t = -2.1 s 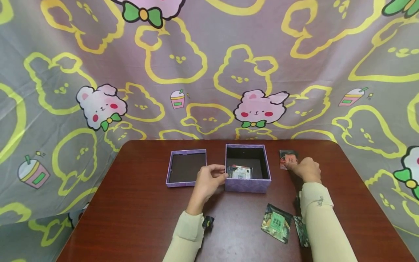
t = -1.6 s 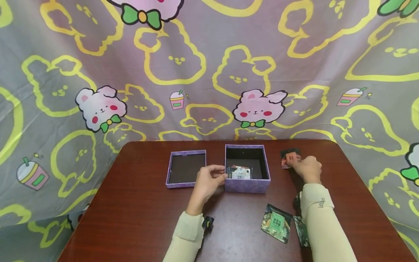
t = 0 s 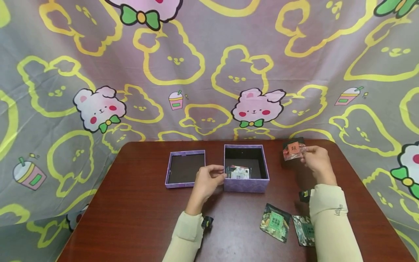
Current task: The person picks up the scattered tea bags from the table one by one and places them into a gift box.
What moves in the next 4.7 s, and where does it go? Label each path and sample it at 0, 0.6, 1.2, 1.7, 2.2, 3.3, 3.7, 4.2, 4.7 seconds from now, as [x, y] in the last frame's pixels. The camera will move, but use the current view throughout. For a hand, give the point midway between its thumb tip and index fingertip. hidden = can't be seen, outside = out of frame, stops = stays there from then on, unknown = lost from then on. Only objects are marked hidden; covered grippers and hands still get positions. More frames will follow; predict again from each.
orange-label tea bag: [293, 149] [292, 145] [289, 146] [284, 146] [277, 144] [255, 148] [252, 148] [242, 151] [240, 159]
right hand: [305, 150] [305, 148] [300, 148] [296, 148] [288, 147] [266, 149] [263, 150] [254, 152] [248, 160]

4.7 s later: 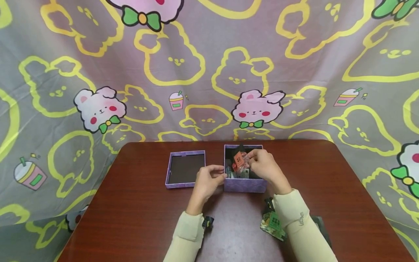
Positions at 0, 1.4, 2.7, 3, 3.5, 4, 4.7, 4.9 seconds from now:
orange-label tea bag: [240, 159] [237, 173] stops
right hand: [248, 160] [259, 156] [302, 168] [299, 175] [294, 191] [290, 205] [287, 218] [287, 218]

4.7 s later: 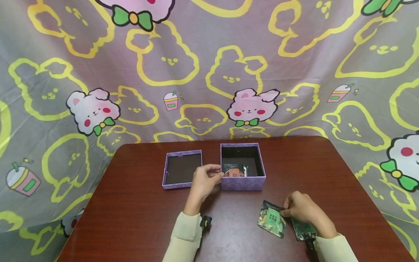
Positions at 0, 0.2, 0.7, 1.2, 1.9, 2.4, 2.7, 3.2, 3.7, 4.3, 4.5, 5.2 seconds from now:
light green-label tea bag: [272, 218] [270, 217] [270, 211] [270, 208] [276, 205] [277, 201] [278, 196] [278, 192] [276, 188] [273, 179] [272, 177] [267, 170]
right hand: [284, 214] [284, 214] [284, 209] [282, 204] [286, 194] [286, 189] [287, 184] [286, 180] [284, 174] [279, 168] [279, 165] [274, 158]

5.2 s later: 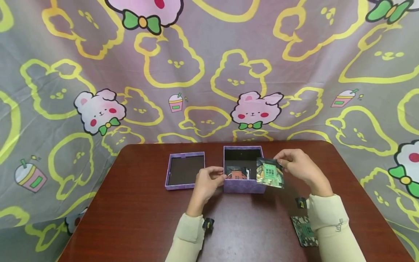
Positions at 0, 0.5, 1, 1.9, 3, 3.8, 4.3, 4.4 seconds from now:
light green-label tea bag: [270, 172] [266, 168] [261, 163] [246, 161] [242, 163] [238, 168] stops
right hand: [277, 161] [273, 157] [267, 153] [252, 148] [247, 150] [244, 156] stops

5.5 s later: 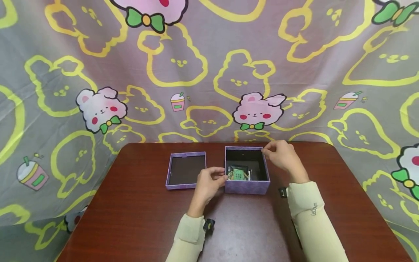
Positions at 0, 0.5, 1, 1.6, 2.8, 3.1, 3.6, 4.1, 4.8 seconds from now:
right hand: [262, 152] [279, 153] [293, 156] [304, 162] [315, 181] [316, 183] [317, 192] [315, 198] [315, 208]

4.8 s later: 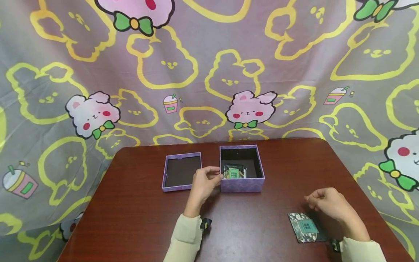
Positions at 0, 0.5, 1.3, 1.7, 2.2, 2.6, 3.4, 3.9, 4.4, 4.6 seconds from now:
right hand: [309, 203] [309, 208] [310, 217] [307, 219] [304, 216] [306, 218] [310, 220] [314, 215] [316, 213] [316, 210]

